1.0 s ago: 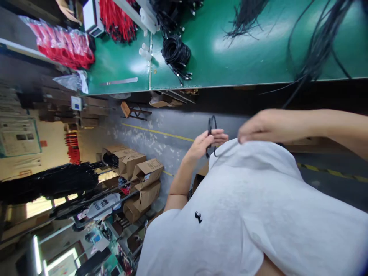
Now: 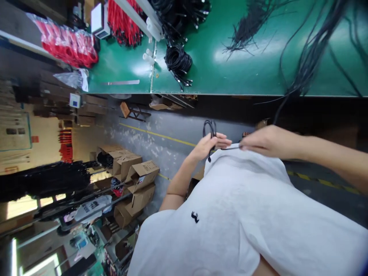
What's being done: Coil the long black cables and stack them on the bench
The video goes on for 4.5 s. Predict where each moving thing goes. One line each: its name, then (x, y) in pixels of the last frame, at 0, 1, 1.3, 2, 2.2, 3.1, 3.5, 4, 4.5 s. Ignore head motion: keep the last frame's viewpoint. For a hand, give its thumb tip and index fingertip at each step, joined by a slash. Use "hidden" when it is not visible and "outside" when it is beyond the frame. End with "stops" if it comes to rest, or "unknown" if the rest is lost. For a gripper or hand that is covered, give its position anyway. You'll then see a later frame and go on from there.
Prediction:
long black cable: (210, 132) (226, 138) (207, 132) (236, 132) (229, 136) (222, 138) (202, 128) (227, 139) (221, 159)
left hand: (214, 136)/(220, 136) (226, 145)/(229, 151) (181, 130)/(194, 130) (238, 134)/(243, 142) (215, 126)/(218, 138) (200, 131)/(207, 144) (187, 122)/(194, 127) (232, 147)/(237, 150) (221, 167)/(231, 176)

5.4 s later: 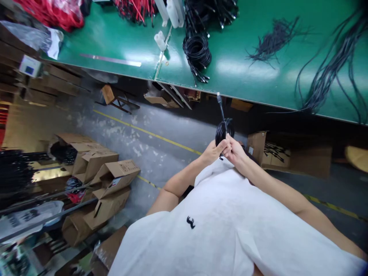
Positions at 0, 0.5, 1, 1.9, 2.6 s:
long black cable: (223, 132) (227, 130) (232, 107) (260, 89) (258, 89)
left hand: (227, 140)/(224, 150) (223, 119)/(226, 137) (240, 115)/(235, 123) (262, 77)/(262, 102) (262, 82)/(261, 98)
right hand: (221, 135)/(227, 144) (232, 128)/(229, 127) (244, 108)/(235, 109) (268, 87)/(253, 92) (264, 84)/(251, 89)

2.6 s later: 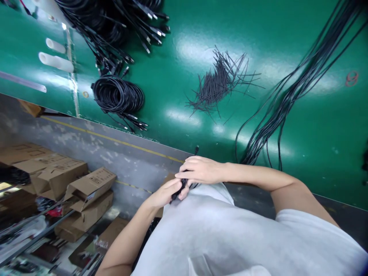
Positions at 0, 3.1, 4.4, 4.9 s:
long black cable: (181, 186) hidden (139, 168) (145, 168)
left hand: (183, 181)/(185, 192) (164, 177)/(167, 178) (156, 158)/(157, 155) unknown

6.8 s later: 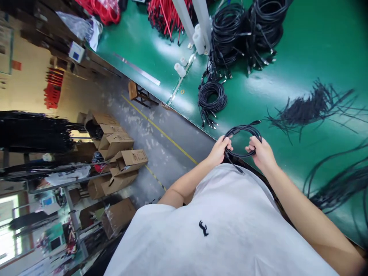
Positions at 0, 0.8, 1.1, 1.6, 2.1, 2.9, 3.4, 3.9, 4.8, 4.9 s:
long black cable: (241, 141) (211, 92) stops
long black cable: hidden hidden hidden hidden (265, 187) outside outside (272, 236) (216, 217) (208, 209)
left hand: (230, 135)/(231, 137) (204, 103)/(201, 93) (199, 104)/(195, 94) (252, 185)/(263, 177) (260, 182)/(263, 178) (227, 222)/(225, 221) (222, 226)/(221, 225) (206, 206)/(206, 205) (209, 226)/(215, 231) (197, 208)/(204, 219)
right hand: (250, 134)/(253, 139) (218, 102)/(225, 93) (244, 164)/(243, 164) (280, 190)/(282, 186) (275, 199)/(268, 188) unknown

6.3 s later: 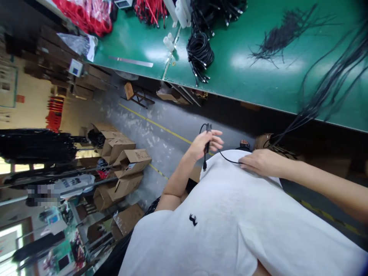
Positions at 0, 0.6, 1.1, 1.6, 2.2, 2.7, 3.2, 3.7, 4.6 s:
long black cable: (208, 142) (231, 148) (226, 138) (206, 134) (231, 146) (233, 144) (210, 142) (227, 143) (213, 145)
left hand: (212, 130)/(219, 134) (224, 147)/(227, 156) (238, 145)/(242, 149) (190, 125)/(198, 117) (215, 134)/(222, 146) (240, 152)/(243, 158) (181, 131)/(195, 127) (239, 152)/(239, 157) (203, 137)/(204, 146)
right hand: (240, 166)/(242, 167) (264, 130)/(262, 133) (243, 159)/(245, 162) (292, 143)/(293, 147) (296, 119)/(295, 122) (251, 146)/(254, 152) (283, 134)/(281, 134) (244, 151)/(238, 152) (224, 144)/(223, 144)

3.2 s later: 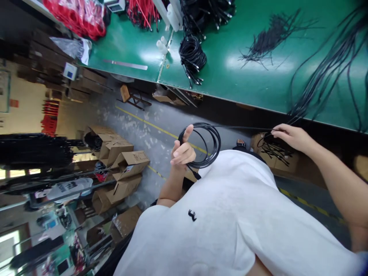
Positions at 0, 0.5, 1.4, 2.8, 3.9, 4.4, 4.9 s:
long black cable: (203, 143) (219, 144) (205, 146) (228, 112) (235, 77) (230, 86) (213, 96)
left hand: (174, 133)/(187, 129) (229, 152)/(230, 156) (195, 139)/(196, 147) (228, 109)/(223, 122) (235, 79)/(238, 92) (226, 89)/(224, 94) (217, 102)/(215, 107)
right hand: (272, 134)/(270, 134) (234, 151)/(229, 152) (215, 145)/(215, 145) (236, 110)/(233, 105) (260, 85)/(258, 86) (223, 86)/(224, 88) (216, 102)/(217, 105)

